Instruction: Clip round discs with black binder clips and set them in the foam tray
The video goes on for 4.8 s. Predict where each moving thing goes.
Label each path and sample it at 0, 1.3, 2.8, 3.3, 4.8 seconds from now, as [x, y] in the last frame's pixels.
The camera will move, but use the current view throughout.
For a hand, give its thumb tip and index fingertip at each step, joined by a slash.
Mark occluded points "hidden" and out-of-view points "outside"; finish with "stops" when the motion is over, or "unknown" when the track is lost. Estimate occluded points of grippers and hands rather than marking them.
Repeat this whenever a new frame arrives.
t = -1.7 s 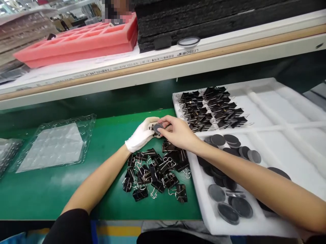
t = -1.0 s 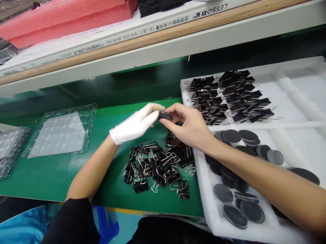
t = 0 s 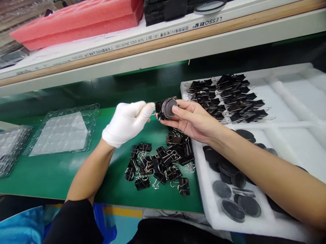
dark gray round disc: [169, 108] [160, 120] [167, 120] [148, 122] [145, 121]
black binder clip: [159, 108] [158, 107] [140, 126] [142, 127] [138, 123]
left hand: [152, 106]/[144, 122] [152, 110]/[156, 105] [136, 102]/[139, 109] [136, 104]/[138, 109] [122, 98]/[130, 111]
right hand: [169, 107]/[163, 107] [158, 122]/[158, 115] [165, 126]/[163, 119] [148, 126]/[149, 123] [169, 121]/[169, 121]

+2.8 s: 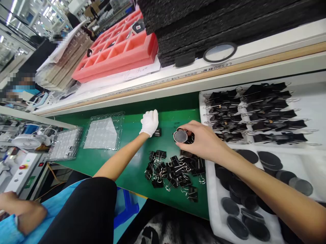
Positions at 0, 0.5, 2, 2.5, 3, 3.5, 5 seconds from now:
dark gray round disc: [180, 136] [164, 130] [161, 131] [162, 133] [161, 130] [169, 125] [170, 130]
black binder clip: [157, 132] [159, 132] [156, 131] [157, 133] [157, 130] [165, 125] [165, 131]
black binder clip: hidden hidden [182, 132] [173, 129] [175, 128] [172, 127] [175, 129]
left hand: [154, 112]/[156, 116] [154, 113]/[156, 116] [142, 112]/[149, 121] [155, 125]/[154, 127] [157, 130]/[155, 127] [165, 130]/[165, 122] [157, 126]/[162, 127]
right hand: [178, 142]/[177, 134] [164, 134]/[165, 131] [184, 133]/[184, 133] [170, 123]/[180, 128] [165, 110]/[168, 109] [169, 109]/[171, 109] [174, 132]/[175, 129]

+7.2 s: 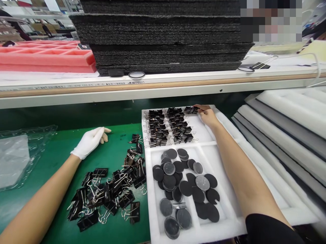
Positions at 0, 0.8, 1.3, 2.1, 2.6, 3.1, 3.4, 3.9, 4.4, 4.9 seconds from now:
round black and copper part: hidden outside outside [85, 158] [104, 148] [97, 148] [99, 149] [99, 144] hidden hidden
dark gray round disc: hidden hidden hidden [173, 154] [170, 153] [120, 139] [121, 140] [121, 136] [113, 138] [114, 138]
left hand: [105, 128]/[110, 133] [67, 165]/[58, 182] outside [99, 152]/[93, 154] [110, 140]/[114, 132] [115, 149]/[118, 133] [116, 150]/[118, 134] [112, 142]/[114, 142] [107, 135]/[109, 135] [109, 137]/[112, 132]

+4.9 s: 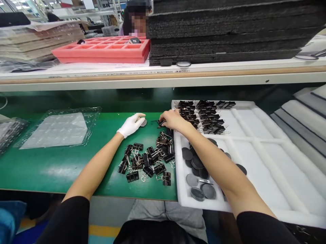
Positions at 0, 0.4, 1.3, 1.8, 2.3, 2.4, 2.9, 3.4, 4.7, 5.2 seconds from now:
black binder clip: [162, 122] [162, 122] [148, 122] [148, 124] [148, 123] [149, 123] [150, 124] [150, 124] [144, 121] [139, 125]
left hand: [144, 119]/[144, 116] [144, 119]/[146, 118] [136, 115]/[138, 116] [131, 113]/[134, 114] [132, 114]/[135, 115] [133, 114]/[135, 115] [134, 115]/[135, 117] [142, 121]/[141, 121] [146, 125]/[143, 117] [144, 128]/[134, 117]
right hand: [163, 125]/[160, 121] [163, 125]/[160, 122] [149, 126]/[151, 122] [142, 105]/[147, 110] [142, 104]/[145, 108] [144, 104]/[146, 108] [147, 106]/[148, 107] [150, 106]/[150, 108] [148, 105]/[149, 108] [164, 122]/[157, 123]

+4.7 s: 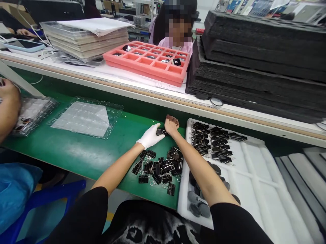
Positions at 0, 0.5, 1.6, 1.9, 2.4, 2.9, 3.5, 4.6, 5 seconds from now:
dark gray round disc: [159, 131] [155, 134] [158, 132] [159, 133] [161, 133] [163, 132] [158, 131] [233, 134] [244, 140]
black binder clip: [161, 131] [156, 133] [153, 131] [154, 131] [157, 131] [159, 132] [154, 130] [228, 130] [237, 137]
black binder clip: hidden [178, 137] [166, 134] [164, 135] [165, 134] [167, 133] [162, 131] [238, 137] [250, 141]
left hand: [162, 135]/[160, 126] [160, 137]/[153, 124] [155, 135]/[154, 128] [155, 135]/[154, 128] [158, 135]/[157, 128] [156, 134]/[157, 127] [151, 126]/[150, 131] [154, 127]/[155, 127] [155, 126]/[154, 127]
right hand: [168, 116]/[166, 118] [180, 137]/[173, 137] [166, 116]/[166, 117] [166, 119]/[166, 119] [168, 120]/[168, 119] [166, 118]/[166, 119] [162, 127]/[163, 132] [233, 140]/[227, 135] [250, 142]/[248, 138]

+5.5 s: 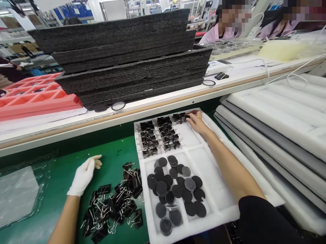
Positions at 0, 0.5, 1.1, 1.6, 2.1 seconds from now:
right hand: [187, 118]/[185, 116] [186, 120]/[190, 111] [190, 121]/[188, 117] stops

